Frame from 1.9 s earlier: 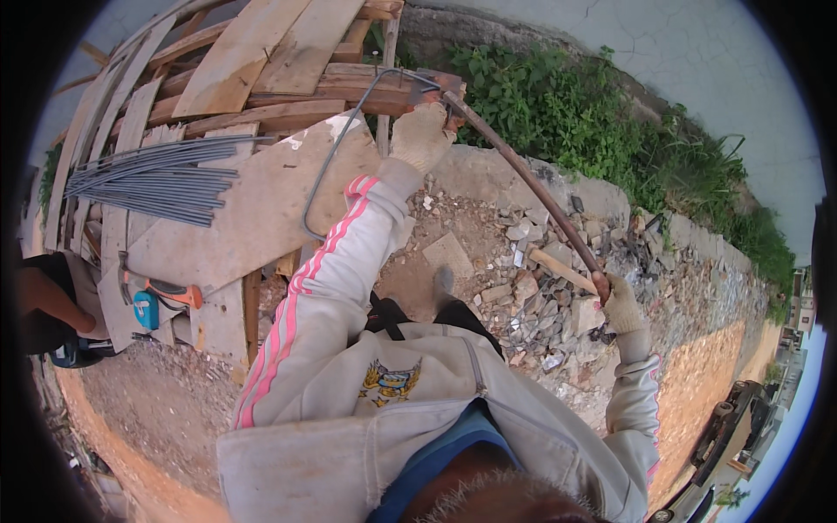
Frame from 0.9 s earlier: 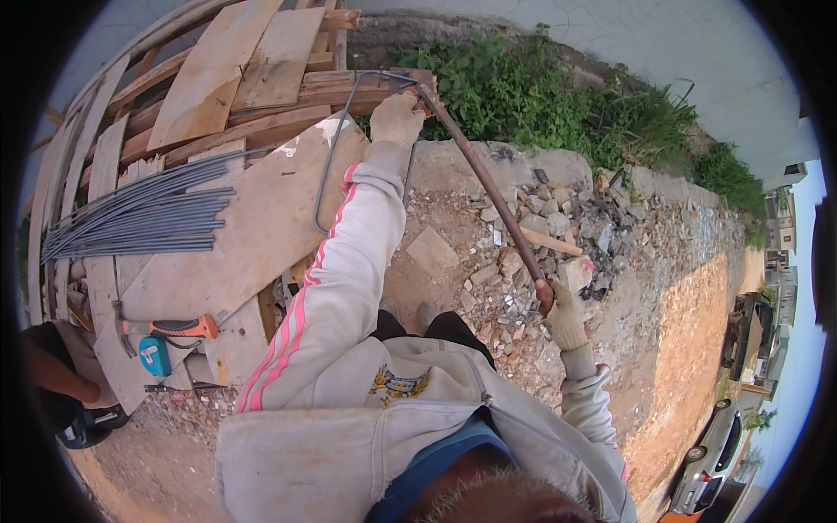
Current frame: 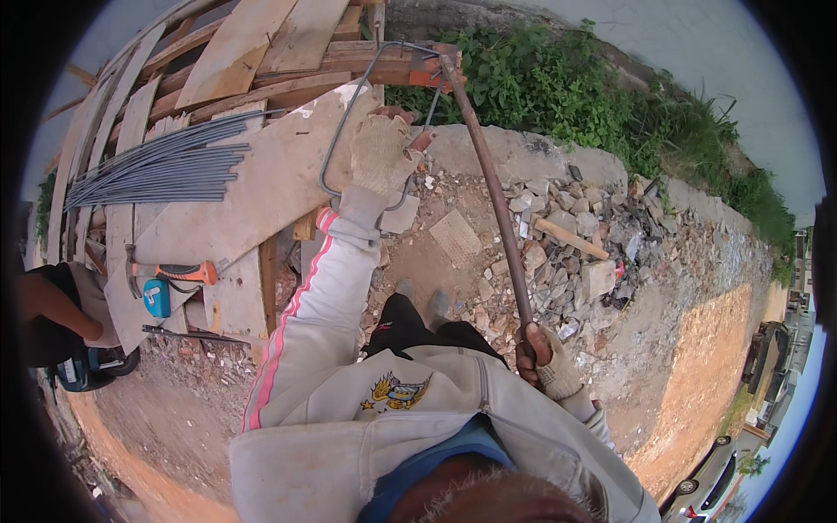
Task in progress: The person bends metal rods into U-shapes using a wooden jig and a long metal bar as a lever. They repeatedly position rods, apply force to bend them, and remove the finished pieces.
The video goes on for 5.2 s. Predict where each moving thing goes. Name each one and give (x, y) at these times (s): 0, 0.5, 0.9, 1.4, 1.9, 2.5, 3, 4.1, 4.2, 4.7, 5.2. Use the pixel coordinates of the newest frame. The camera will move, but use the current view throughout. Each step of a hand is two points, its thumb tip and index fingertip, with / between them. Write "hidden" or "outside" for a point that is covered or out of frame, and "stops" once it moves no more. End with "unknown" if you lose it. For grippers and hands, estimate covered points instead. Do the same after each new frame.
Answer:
long rusty metal bending bar: (501, 209) (469, 226) (410, 238) (393, 213) (407, 252) (514, 246) (494, 298) (625, 232) (621, 241) (630, 260) (627, 249)
steel rod bent into a rectangular loop: (382, 120) (389, 119) (390, 121) (370, 114) (394, 121) (385, 116) (396, 120) (520, 245) (517, 257) (543, 270) (529, 261)
left hand: (430, 138)/(410, 115) (419, 195)/(413, 168) (421, 190)/(417, 170) (405, 186)/(400, 156) (408, 184)/(408, 164) (415, 183)/(407, 155) (414, 194)/(406, 185) (375, 193)/(390, 215) (429, 225)/(425, 221) (567, 224)/(552, 218) (540, 198)/(522, 192)
right hand: (532, 323)/(520, 342) (474, 334)/(460, 351) (400, 324)/(390, 340) (373, 310)/(359, 329) (384, 318)/(376, 330) (486, 370)/(488, 360) (495, 339)/(509, 345) (610, 236)/(594, 220) (603, 246)/(590, 239) (608, 268)/(598, 262) (595, 266)/(587, 268)

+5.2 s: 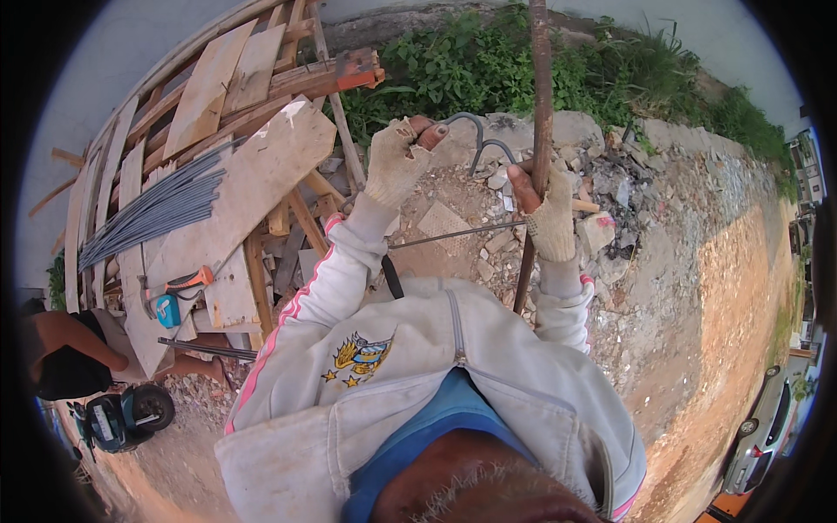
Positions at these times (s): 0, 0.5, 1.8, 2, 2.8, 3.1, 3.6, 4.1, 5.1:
long rusty metal bending bar: (541, 144) (531, 140) (555, 209) (584, 265) (574, 270) (603, 229) (557, 131) (390, 113) (373, 111)
steel rod bent into a rectangular loop: (451, 186) (453, 184) (523, 229) (542, 232) (569, 216) (602, 179) (521, 101) (340, 120) (325, 126)
left hand: (441, 129)/(432, 133) (461, 146)/(462, 150) (503, 233)/(499, 224) (540, 223)/(533, 225) (553, 196)/(551, 198) (551, 172)/(554, 180) (474, 161)/(476, 161) (365, 195)/(372, 196) (337, 192)/(343, 199)
right hand: (510, 166)/(514, 178) (500, 164)/(507, 171) (552, 233)/(561, 236) (575, 286)/(579, 294) (561, 285)/(562, 295) (589, 230)/(577, 243) (544, 130)/(540, 135) (377, 118)/(378, 114) (380, 128)/(386, 121)

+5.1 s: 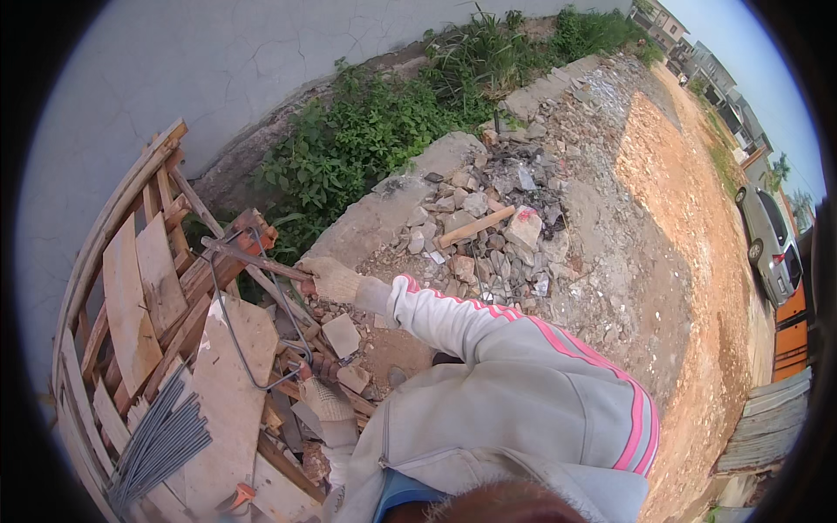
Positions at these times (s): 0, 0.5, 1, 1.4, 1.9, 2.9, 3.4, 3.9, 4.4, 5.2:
long rusty metal bending bar: (290, 272) (383, 289) (425, 297) (400, 260) (368, 252) (359, 224) (357, 234) (350, 230) (408, 250) (389, 263)
steel rod bent into a rectangular loop: (258, 307) (260, 304) (257, 302) (259, 303) (257, 301) (257, 312) (251, 312) (242, 310) (242, 316) (239, 302)
left hand: (304, 361)/(312, 362) (304, 362)/(301, 365) (304, 364)/(286, 367) (312, 356)/(299, 356) (317, 347)/(308, 355) (315, 345)/(307, 349) (303, 353)/(295, 356) (292, 346)/(286, 353) (287, 349)/(281, 354) (262, 338)/(256, 341)
right hand: (306, 286)/(307, 275) (393, 305)/(396, 294) (425, 309)/(422, 297) (403, 271)/(401, 268) (374, 260)/(385, 260) (361, 228)/(383, 230) (360, 237)/(381, 240) (361, 236)/(382, 233) (452, 263)/(472, 267) (429, 274)/(444, 273)

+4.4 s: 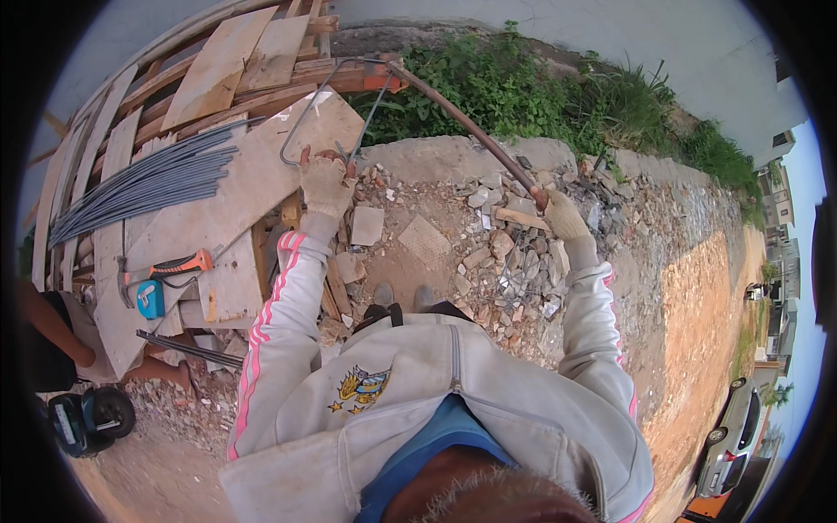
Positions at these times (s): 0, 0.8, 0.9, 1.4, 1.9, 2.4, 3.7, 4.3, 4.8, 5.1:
long rusty metal bending bar: (504, 157) (493, 157) (496, 162) (497, 159) (523, 131) (521, 264) (510, 316) (522, 116) (431, 57) (357, 19)
steel rod bent into a rectangular loop: (335, 112) (335, 106) (339, 104) (334, 114) (351, 104) (437, 23) hidden hidden hidden hidden
left hand: (349, 165)/(340, 166) (330, 147)/(320, 149) (330, 147)/(320, 149) (331, 164)/(319, 168) (353, 148)/(337, 154) (418, 15)/(406, 41) (420, 213)/(412, 210) (369, 146)/(363, 143) (280, 157)/(271, 156) (270, 161)/(263, 162)
right hand: (534, 187)/(541, 206) (511, 182)/(517, 196) (512, 184)/(516, 196) (516, 194)/(524, 203) (544, 188)/(551, 190) (514, 295)/(519, 303) (513, 340)/(514, 343) (510, 161)/(516, 168) (463, 101)/(471, 106) (393, 30)/(397, 31)

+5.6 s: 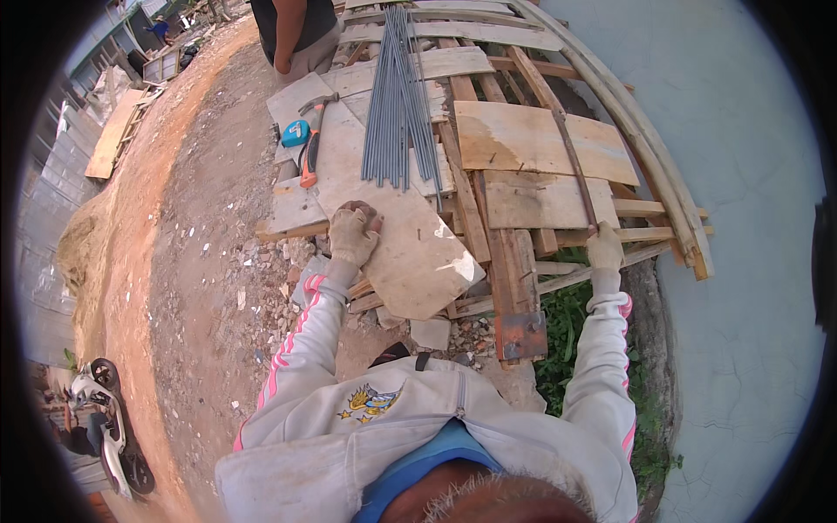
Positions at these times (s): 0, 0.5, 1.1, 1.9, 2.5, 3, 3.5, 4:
straight thin steel rod: hidden hidden (435, 74) (448, 61) (468, 41) (538, 169) (555, 277) (553, 191)
left hand: (375, 220)/(368, 217) (381, 219)/(373, 213) (389, 223)/(382, 217) (376, 236)/(369, 234) (378, 317)/(372, 318) (389, 310)/(390, 308) (371, 325)/(374, 326) (466, 346)/(474, 330)
right hand: (592, 228)/(599, 230) (514, 158)/(517, 153) (453, 145)/(460, 145) (453, 109)/(449, 120) (454, 110)/(437, 110) (536, 205)/(524, 202) (561, 304)/(547, 302) (512, 261)/(499, 268)

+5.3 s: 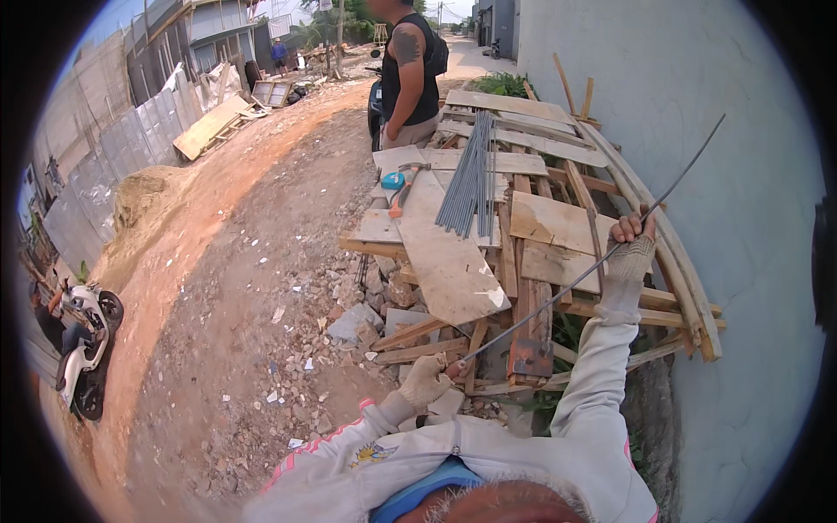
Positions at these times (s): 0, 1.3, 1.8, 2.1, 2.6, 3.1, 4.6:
long rusty metal bending bar: (596, 242) (596, 242) (596, 242) (596, 242) (596, 242) (596, 242) (603, 349)
straight thin steel rod: (602, 259) (559, 267) (559, 301) (550, 303) (560, 265) (562, 266) (557, 308)
left hand: (458, 368)/(456, 365) (547, 327)/(549, 326) (549, 331)/(549, 336) (532, 295)/(532, 298) (555, 274)/(544, 267) (557, 280)/(548, 274) (566, 280)/(563, 284)
right hand: (657, 213)/(642, 204) (540, 368)/(532, 364) (547, 372)/(536, 385) (524, 385)/(521, 393) (523, 390)/(517, 401) (518, 387)/(522, 394) (596, 433)/(595, 442)

